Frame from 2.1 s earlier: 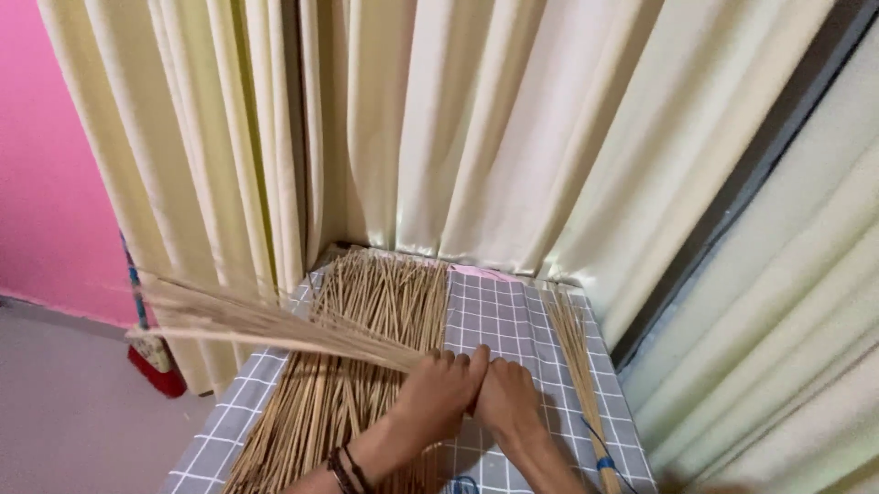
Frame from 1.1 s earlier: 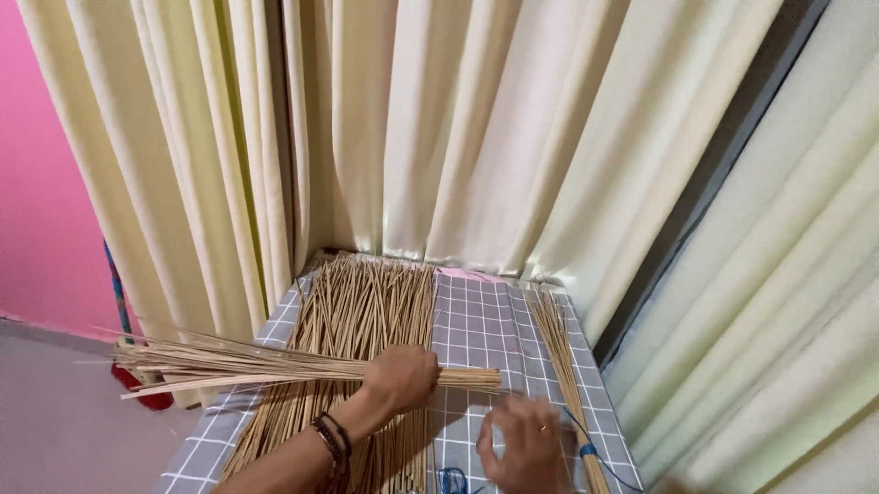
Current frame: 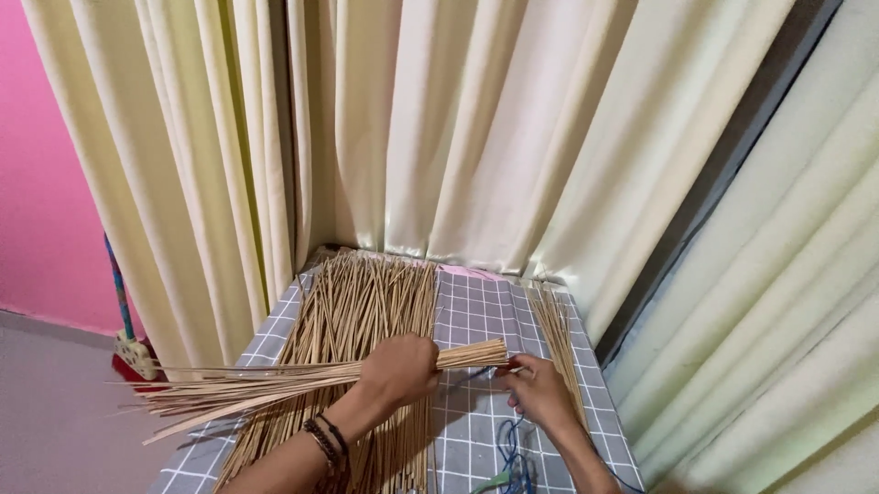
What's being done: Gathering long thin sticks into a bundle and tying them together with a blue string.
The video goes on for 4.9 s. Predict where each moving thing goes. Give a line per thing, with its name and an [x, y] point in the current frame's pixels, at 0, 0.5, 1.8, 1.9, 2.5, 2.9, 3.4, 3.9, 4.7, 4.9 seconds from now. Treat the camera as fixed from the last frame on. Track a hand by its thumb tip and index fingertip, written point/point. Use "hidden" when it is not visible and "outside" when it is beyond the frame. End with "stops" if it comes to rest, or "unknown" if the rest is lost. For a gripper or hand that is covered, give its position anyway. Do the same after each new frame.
bundle of long thin sticks: [327, 376] [349, 378] [304, 376] [310, 382] [339, 374] [302, 335] [233, 308] [247, 326] [332, 364] [341, 372]
blue string: [514, 423] [497, 425] [521, 363] [511, 362] [498, 373] [483, 330] [464, 310] [433, 293] [553, 330] [564, 355]
left hand: [458, 372]/[422, 380] [445, 381]/[450, 388] [435, 364]/[430, 362] [452, 373]/[436, 378] [470, 370]/[461, 377] [423, 310]/[426, 314] [353, 254]/[359, 254] [383, 284]/[385, 284] [458, 364]/[441, 378] [449, 375]/[456, 381]
right hand: [503, 378]/[496, 369] [474, 383]/[476, 368] [539, 358]/[531, 368] [524, 364]/[515, 368] [505, 371]/[498, 368] [538, 371]/[538, 377] [577, 379]/[574, 391] [606, 353]/[614, 349] [589, 320]/[577, 328] [576, 349]/[571, 353]

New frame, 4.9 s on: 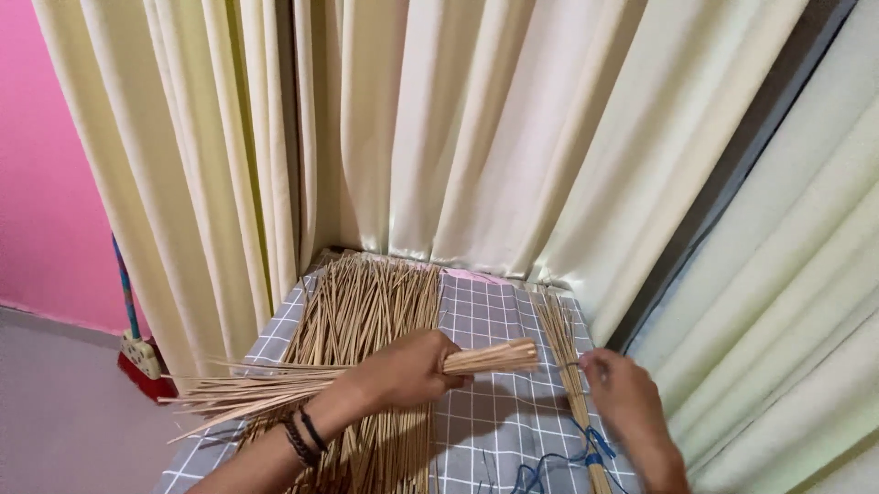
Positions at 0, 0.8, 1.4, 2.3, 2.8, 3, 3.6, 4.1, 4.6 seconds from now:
bundle of long thin sticks: [343, 379] [345, 387] [348, 394] [358, 398] [368, 403] [368, 406] [372, 412] [373, 417] [368, 411]
blue string: [570, 365] [496, 395] [513, 425] [482, 362] [493, 387] [494, 388] [488, 415] [493, 402] [500, 404]
left hand: [453, 384]/[459, 390] [472, 399]/[451, 405] [493, 393]/[467, 393] [495, 374]/[465, 408] [492, 374]/[473, 425] [496, 382]/[464, 425] [493, 387]/[469, 426] [500, 396]/[473, 434] [505, 413]/[454, 433]
right hand: [582, 359]/[577, 363] [502, 402]/[488, 410] [515, 423]/[515, 433] [503, 376]/[499, 348] [481, 405]/[481, 399] [483, 415]/[483, 406] [481, 437]/[498, 443] [489, 427]/[473, 425] [487, 431]/[480, 414]

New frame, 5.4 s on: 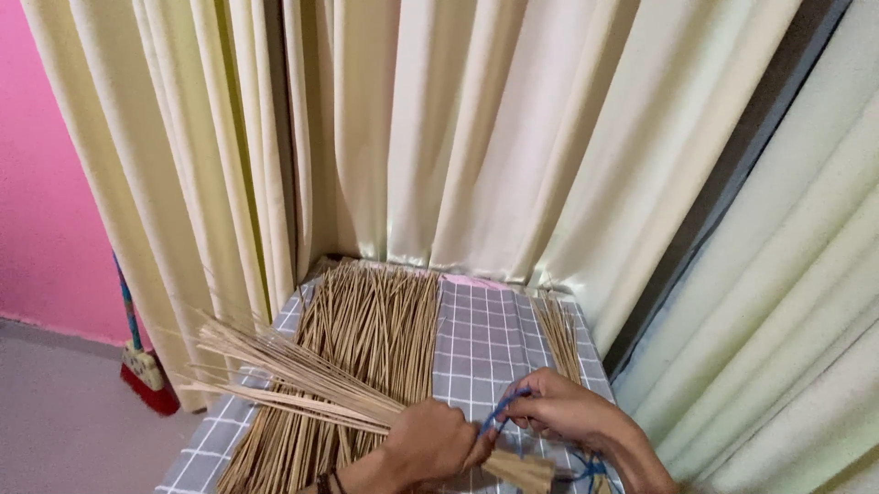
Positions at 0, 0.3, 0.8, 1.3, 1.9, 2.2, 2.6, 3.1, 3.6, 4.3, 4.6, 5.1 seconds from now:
bundle of long thin sticks: [368, 406] [365, 411] [369, 412] [381, 393] [367, 392] [371, 394] [374, 379] [354, 384] [374, 393] [365, 393] [362, 395] [376, 385]
blue string: [494, 416] [485, 412] [475, 417] [494, 422] [480, 413] [476, 415] [486, 412] [475, 401] [486, 434] [486, 418] [484, 416] [486, 438]
left hand: [498, 433]/[459, 441] [493, 399]/[460, 428] [480, 386]/[452, 431] [508, 432]/[457, 450] [488, 386]/[452, 420] [485, 404]/[445, 431] [498, 424]/[449, 430] [487, 390]/[445, 418] [494, 428]/[449, 441] [489, 403]/[450, 428] [482, 400]/[447, 429] [499, 437]/[447, 446]
right hand: [499, 411]/[501, 424] [490, 433]/[494, 427] [475, 437]/[469, 447] [513, 428]/[515, 446] [474, 428]/[462, 430] [488, 437]/[490, 443] [494, 408]/[500, 424] [482, 443]/[473, 435] [500, 432]/[509, 450] [491, 454]/[490, 452] [477, 447]/[477, 470] [494, 423]/[509, 438]

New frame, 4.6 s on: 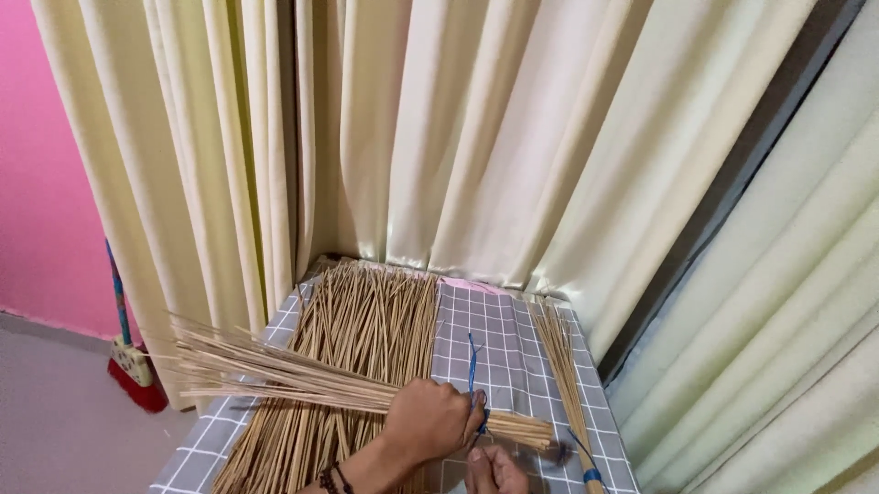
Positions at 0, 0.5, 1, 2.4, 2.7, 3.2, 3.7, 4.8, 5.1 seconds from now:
bundle of long thin sticks: [363, 394] [378, 384] [355, 373] [359, 378] [374, 388] [371, 374] [357, 384] [348, 414] [341, 426]
blue string: [482, 419] [486, 440] [482, 413] [485, 407] [487, 431] [487, 425] [484, 414] [473, 409] [472, 429]
left hand: [482, 403]/[447, 430] [498, 440]/[446, 447] [487, 400]/[443, 416] [487, 394]/[451, 413] [490, 414]/[452, 428] [494, 422]/[446, 430] [487, 405]/[450, 418] [469, 404]/[471, 391] [469, 426]/[466, 397]
right hand: [474, 449]/[473, 472] [493, 425]/[508, 441] [477, 445]/[468, 463] [474, 433]/[464, 455] [495, 447]/[494, 431] [501, 407]/[510, 432] [471, 441]/[458, 458] [479, 429]/[471, 441] [489, 424]/[476, 431]

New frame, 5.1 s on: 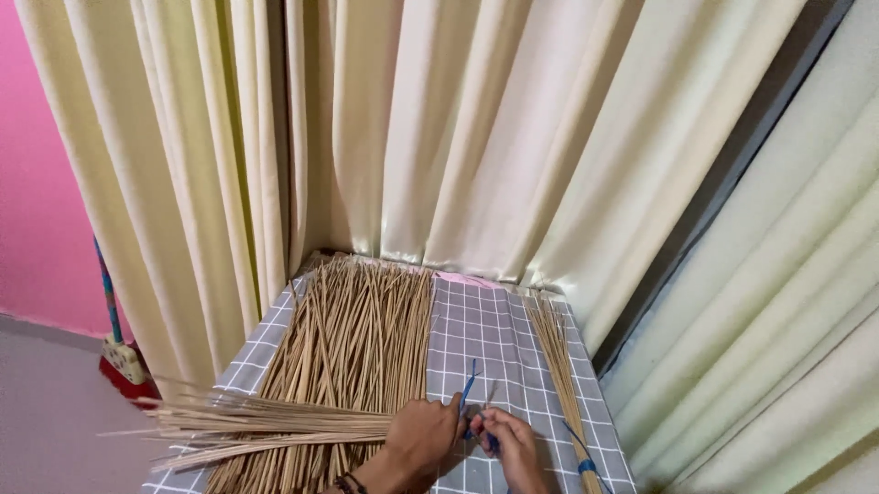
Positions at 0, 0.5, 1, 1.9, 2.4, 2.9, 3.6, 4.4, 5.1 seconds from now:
left hand: [465, 423]/[462, 394] [471, 436]/[466, 404] [468, 390]/[463, 429] [469, 381]/[475, 410] [474, 393]/[487, 410] [477, 397]/[492, 418] [478, 406]/[482, 405] [460, 427]/[468, 425] [472, 419]/[468, 427]
right hand: [486, 420]/[473, 427] [487, 420]/[462, 424] [487, 417]/[459, 417] [478, 415]/[471, 406] [475, 425]/[467, 419] [470, 423]/[459, 417] [471, 414]/[462, 414] [475, 413]/[483, 407] [481, 426]/[469, 412]

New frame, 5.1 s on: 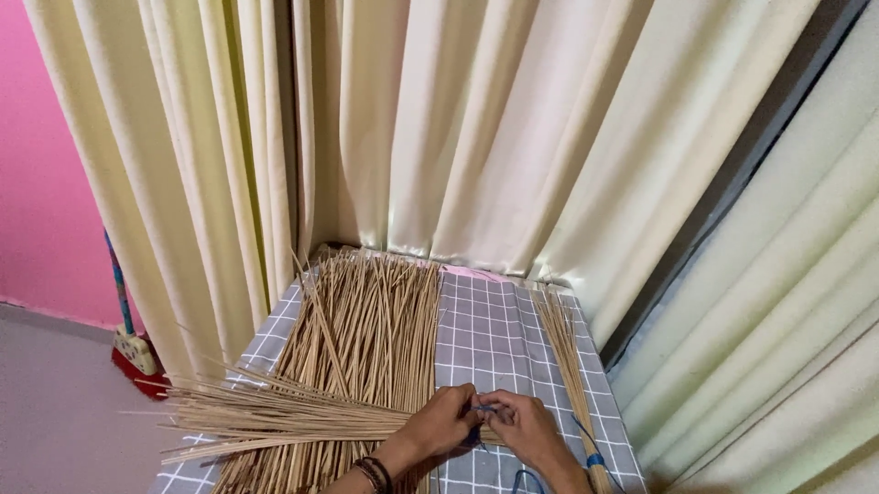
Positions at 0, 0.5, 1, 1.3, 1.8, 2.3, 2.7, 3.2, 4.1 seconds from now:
bundle of long thin sticks: [338, 420] [338, 420] [338, 420] [338, 420] [338, 420] [338, 420] [338, 420] [338, 420] [379, 342]
blue string: [477, 425] [472, 432] [474, 427] [474, 429] [472, 430] [472, 434] [472, 434] [476, 437] [515, 416]
left hand: [480, 412]/[476, 420] [480, 407]/[474, 417] [478, 405]/[473, 411] [470, 405]/[479, 398] [463, 394]/[456, 386] [474, 401]/[467, 397] [476, 408]/[467, 394] [480, 389]/[481, 371] [451, 374]/[453, 354]
right hand: [489, 419]/[476, 405] [482, 420]/[474, 422] [483, 414]/[479, 410] [500, 421]/[493, 429] [490, 462]/[484, 472] [496, 473]/[500, 486] [501, 480]/[502, 492] [483, 444]/[483, 449] [500, 423]/[496, 401]

